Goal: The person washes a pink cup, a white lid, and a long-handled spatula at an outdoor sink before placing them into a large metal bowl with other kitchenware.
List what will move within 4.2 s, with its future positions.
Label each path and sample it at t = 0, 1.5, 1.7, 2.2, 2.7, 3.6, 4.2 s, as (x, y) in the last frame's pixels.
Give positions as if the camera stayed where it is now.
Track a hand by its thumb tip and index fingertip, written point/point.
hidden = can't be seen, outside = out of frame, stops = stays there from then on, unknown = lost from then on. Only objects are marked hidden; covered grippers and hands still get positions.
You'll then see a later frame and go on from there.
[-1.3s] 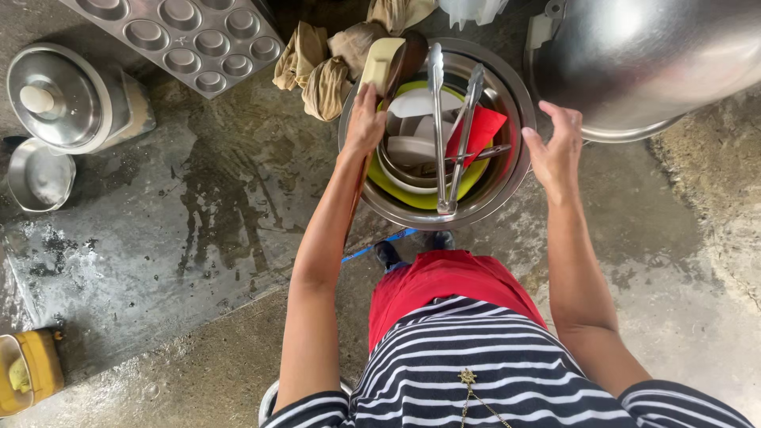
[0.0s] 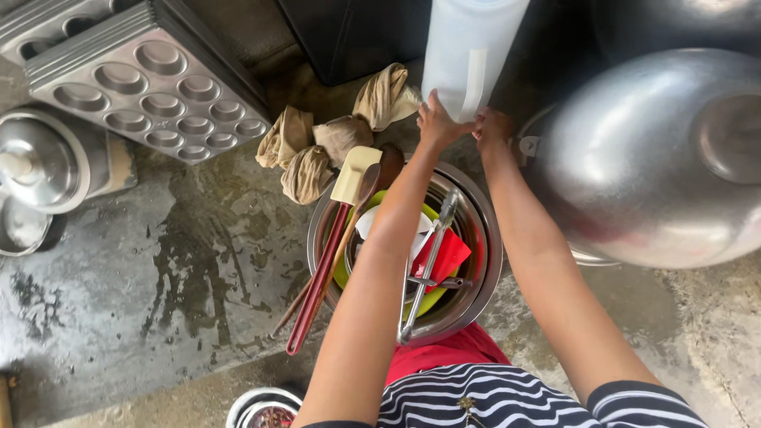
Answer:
translucent plastic pitcher: (471, 53) (476, 47) (493, 45) (490, 33) (496, 27) (496, 27) hidden
left hand: (478, 130)/(430, 90) (452, 94)/(475, 88) (460, 103)/(483, 93) (448, 89)/(461, 92) (321, 123)/(295, 118) (251, 360)/(224, 353) outside
right hand: (482, 105)/(480, 108) (515, 43)/(515, 43) (472, 56)/(475, 56) (453, 59)/(447, 31) (437, 182)/(429, 174) (355, 400)/(306, 363) outside

